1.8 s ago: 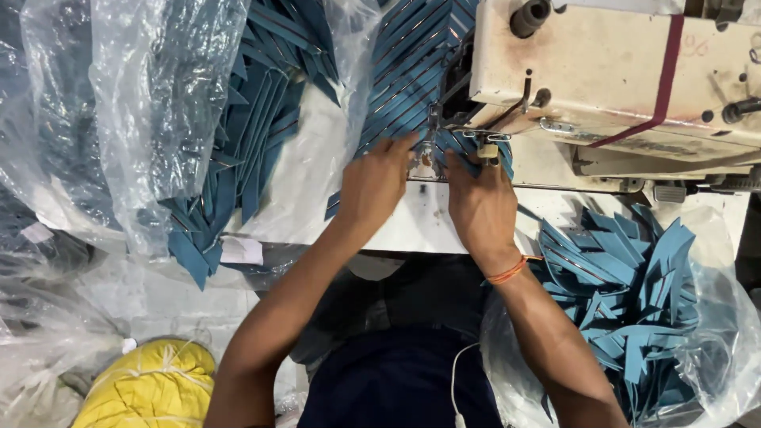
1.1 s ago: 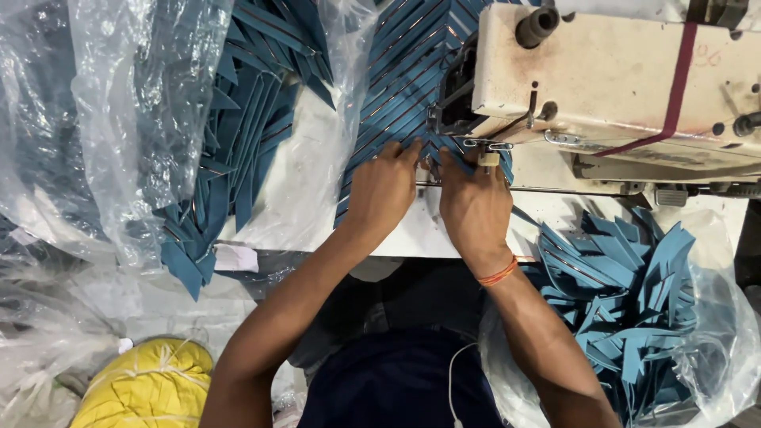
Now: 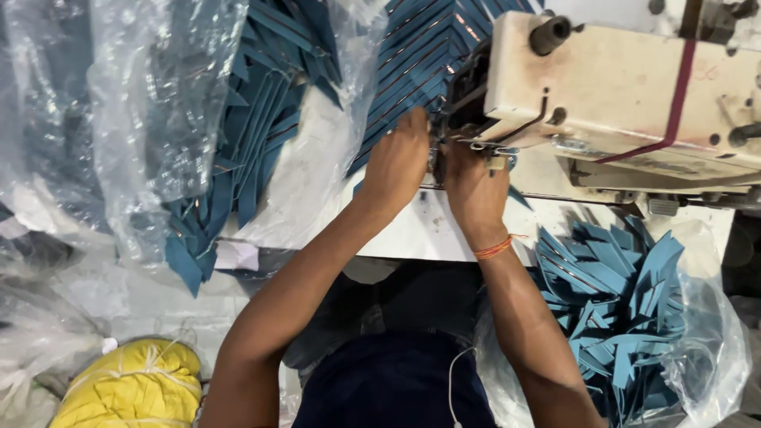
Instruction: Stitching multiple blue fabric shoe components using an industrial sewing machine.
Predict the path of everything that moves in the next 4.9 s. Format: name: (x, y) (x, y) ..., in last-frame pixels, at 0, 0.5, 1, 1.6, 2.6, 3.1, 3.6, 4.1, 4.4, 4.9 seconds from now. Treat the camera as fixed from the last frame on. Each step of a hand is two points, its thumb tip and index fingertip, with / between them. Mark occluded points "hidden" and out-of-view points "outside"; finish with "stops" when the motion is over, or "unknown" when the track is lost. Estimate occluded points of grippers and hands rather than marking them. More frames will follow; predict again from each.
chain of stitched blue strips: (419, 65) (419, 85) (419, 85) (419, 85) (419, 85) (419, 74) (416, 76) (414, 79) (413, 75) (417, 89)
long blue fabric strip: (369, 174) (389, 169) (389, 169) hidden hidden hidden hidden hidden hidden hidden
blue fabric strip: (509, 188) (490, 179) (490, 179) hidden hidden hidden hidden hidden hidden hidden
long blue fabric strip: hidden hidden (239, 77) (363, 175) (365, 196) (364, 195) (361, 195) (364, 193) (368, 186) (388, 175)
blue fabric strip: hidden (579, 265) (584, 242) (459, 172) (473, 170) (468, 160) (466, 156) (514, 191) (501, 186) (481, 178)
left hand: (423, 132)/(417, 129) (269, 97)/(263, 74) (257, 104)/(249, 82) (364, 183)/(394, 150) (407, 174)/(418, 142) (413, 177)/(410, 156) (417, 167)/(422, 139) (418, 163)/(425, 128) (416, 154)/(425, 120) (288, 119)/(272, 105)
right hand: (449, 148)/(448, 144) (569, 270)/(579, 260) (590, 251)/(609, 247) (449, 181)/(456, 164) (452, 183)/(453, 159) (454, 176)/(452, 154) (452, 170)/(451, 148) (453, 162)/(451, 146) (451, 154)/(453, 148) (558, 263)/(570, 251)

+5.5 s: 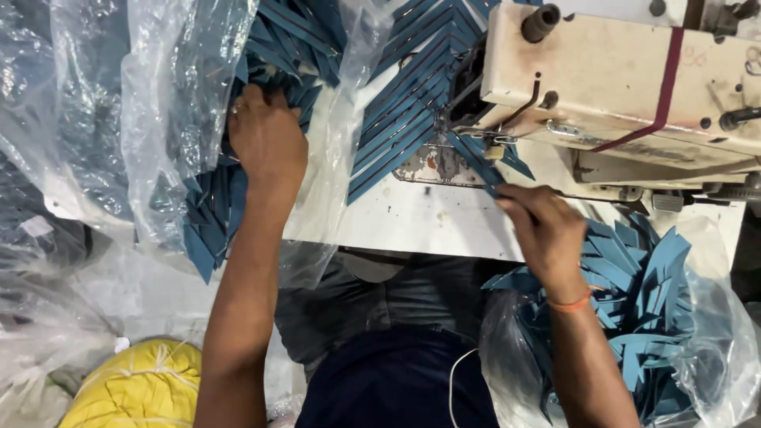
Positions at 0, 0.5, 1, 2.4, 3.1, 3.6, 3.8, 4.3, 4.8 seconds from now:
chain of stitched blue strips: (410, 81) (410, 81) (410, 81) (427, 80) (418, 89) stops
long blue fabric strip: hidden (282, 110) (304, 153) (368, 192) (380, 184) (390, 177) (390, 177) hidden hidden
blue fabric strip: (485, 171) (475, 174) (473, 178) (477, 158) (481, 180) (483, 193) (483, 193) hidden hidden
long blue fabric strip: hidden hidden hidden hidden hidden (237, 186) (328, 183) (365, 183) (386, 162)
blue fabric strip: hidden hidden hidden hidden hidden (563, 261) (534, 211) (465, 174) (471, 171)
left hand: (294, 114)/(279, 101) (287, 122)/(280, 109) (307, 170)/(299, 149) (418, 167)/(430, 135) (396, 152)/(406, 133) (265, 204)/(252, 185) (325, 205)/(325, 182) (419, 174)/(420, 165) (416, 168)/(425, 146)
right hand: (503, 201)/(509, 183) (472, 187)/(478, 160) (473, 192)/(477, 166) (457, 169)/(457, 143) (472, 178)/(481, 158) (559, 270)/(566, 262) (538, 230)/(545, 208) (453, 193)/(454, 174) (457, 187)/(451, 165)

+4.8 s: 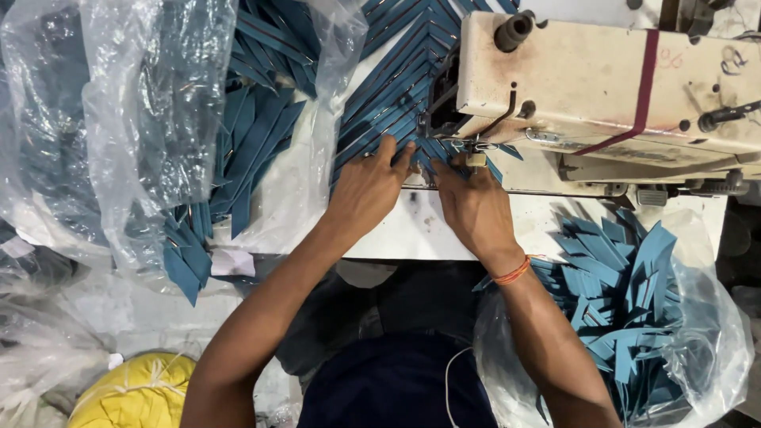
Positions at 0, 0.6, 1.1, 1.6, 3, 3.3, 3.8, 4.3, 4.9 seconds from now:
long blue fabric strip: (369, 162) (353, 168) (352, 165) (367, 177) hidden hidden hidden hidden hidden
blue fabric strip: (457, 166) (455, 163) (464, 151) (462, 176) hidden hidden hidden hidden hidden
long blue fabric strip: hidden hidden hidden (250, 104) (353, 204) (351, 200) (345, 192) (347, 187) (383, 171)
blue fabric strip: hidden hidden hidden (601, 245) (456, 159) (457, 161) (455, 166) (460, 153) (472, 174)
left hand: (399, 166)/(408, 144) (395, 162)/(408, 134) (392, 147)/(408, 118) (280, 126)/(259, 112) (408, 175)/(407, 157) (409, 166)/(405, 151) (404, 160)/(411, 126) (402, 154)/(411, 122) (272, 148)/(270, 132)
right hand: (443, 184)/(435, 162) (441, 175)/(432, 153) (441, 160)/(433, 146) (607, 239)/(616, 231) (435, 179)/(436, 156) (436, 175)/(436, 152) (436, 160)/(437, 147) (437, 154)/(443, 143) (608, 239)/(613, 239)

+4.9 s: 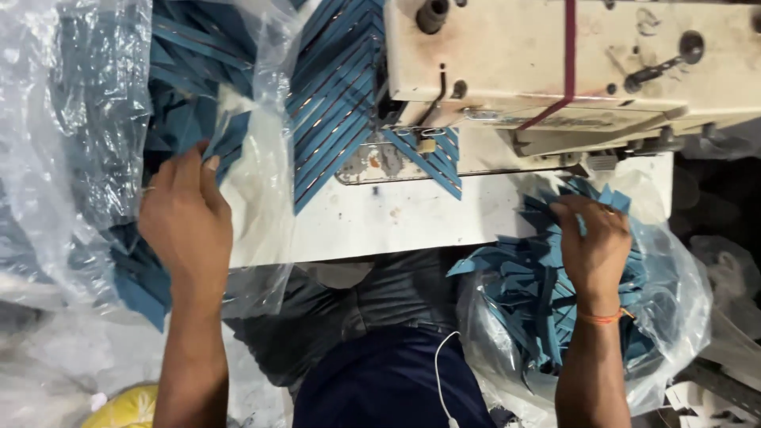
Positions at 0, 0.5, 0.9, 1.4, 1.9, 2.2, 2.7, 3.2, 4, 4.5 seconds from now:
long blue fabric strip: (214, 157) (296, 206) (303, 213) (304, 210) (305, 206) (301, 199) (330, 173) (330, 173) hidden hidden
blue fabric strip: (552, 207) (465, 195) (456, 196) (448, 179) (407, 153) (401, 148) (423, 167) (423, 167) hidden hidden
long blue fabric strip: hidden hidden hidden hidden hidden hidden (172, 115) (224, 139) (295, 201) (290, 191)
blue fabric strip: hidden hidden hidden hidden hidden hidden (552, 206) (543, 194) (405, 152) (410, 149)
left hand: (211, 162)/(207, 146) (349, 171)/(355, 147) (356, 172)/(360, 143) (350, 167)/(355, 135) (350, 161)/(353, 125) (350, 153)/(352, 118) (183, 141)/(172, 131) (254, 162)/(261, 145) (360, 167)/(361, 144) (357, 164)/(360, 140)
right hand: (556, 208)/(561, 207) (409, 166)/(394, 145) (392, 166)/(384, 145) (392, 161)/(380, 143) (381, 150)/(387, 141) (381, 149)/(387, 137) (558, 210)/(564, 200) (544, 199)/(550, 194) (391, 169)/(391, 147) (390, 161)/(387, 140)

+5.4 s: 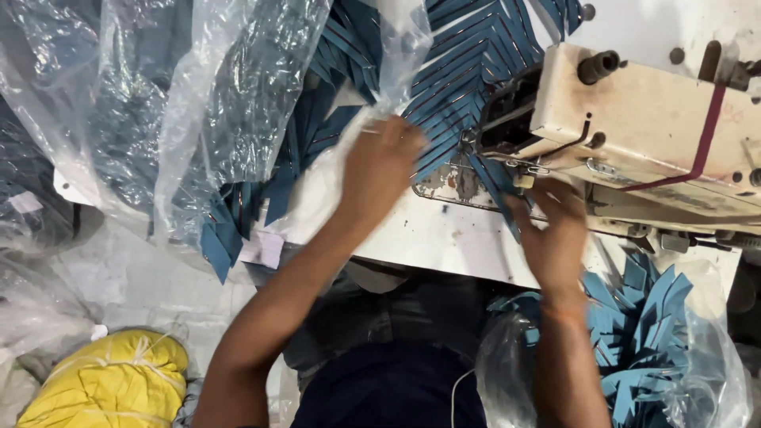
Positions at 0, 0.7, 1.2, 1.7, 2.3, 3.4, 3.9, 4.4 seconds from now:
chain of stitched blue strips: (461, 81) (461, 81) (461, 81) (461, 81) (463, 96) (455, 107) stops
long blue fabric strip: hidden (319, 144) (328, 132) (426, 184) (409, 186) (417, 161) (408, 184) hidden
blue fabric strip: hidden (617, 267) (506, 213) (500, 196) (501, 189) (494, 197) (505, 203) (505, 203)
long blue fabric strip: hidden hidden hidden hidden hidden hidden (321, 125) (427, 184)
blue fabric strip: hidden hidden hidden hidden hidden hidden (597, 303) (597, 258)
left hand: (416, 145)/(413, 138) (314, 175)/(320, 144) (310, 155)/(299, 132) (425, 202)/(445, 175) (429, 193)/(444, 164) (416, 170)/(430, 145) (329, 141)/(321, 134) (424, 192)/(420, 180)
right hand: (510, 201)/(528, 190) (616, 268)/(625, 271) (498, 225)/(504, 204) (478, 200)/(479, 178) (474, 194)/(473, 174) (489, 208)/(499, 184) (593, 295)/(596, 290) (576, 265)/(578, 257)

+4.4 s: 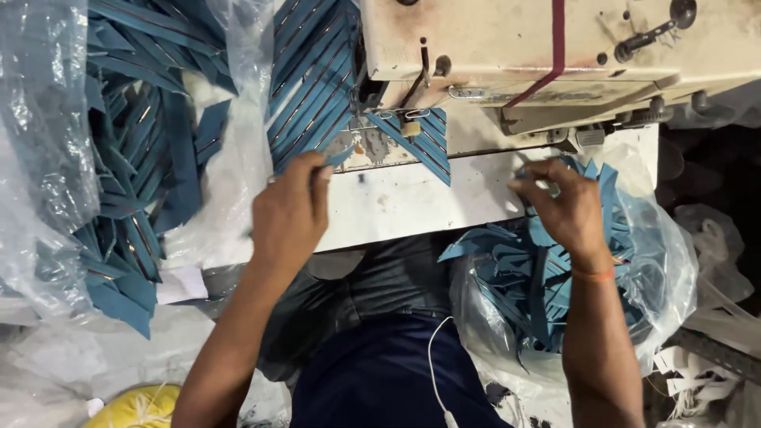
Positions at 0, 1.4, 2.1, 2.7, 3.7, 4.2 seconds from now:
chain of stitched blue strips: (316, 74) (324, 58) (333, 59) (327, 92) (327, 71) (327, 68)
long blue fabric strip: (333, 159) (302, 196) (302, 180) (321, 167) hidden hidden
blue fabric strip: (526, 178) (451, 174) (403, 133) (416, 163) hidden hidden
long blue fabric strip: hidden hidden hidden (174, 112) (296, 206) (304, 203)
blue fabric strip: hidden hidden hidden (492, 232) (406, 147) (409, 138)
left hand: (327, 169)/(317, 158) (356, 148)/(354, 117) (348, 133)/(351, 100) (204, 132)/(179, 120) (351, 165)/(354, 131) (354, 152)/(350, 125)
right hand: (510, 192)/(511, 183) (384, 139)/(381, 126) (383, 133)/(392, 123) (492, 221)/(491, 209) (382, 158)/(381, 142) (381, 146)/(382, 132)

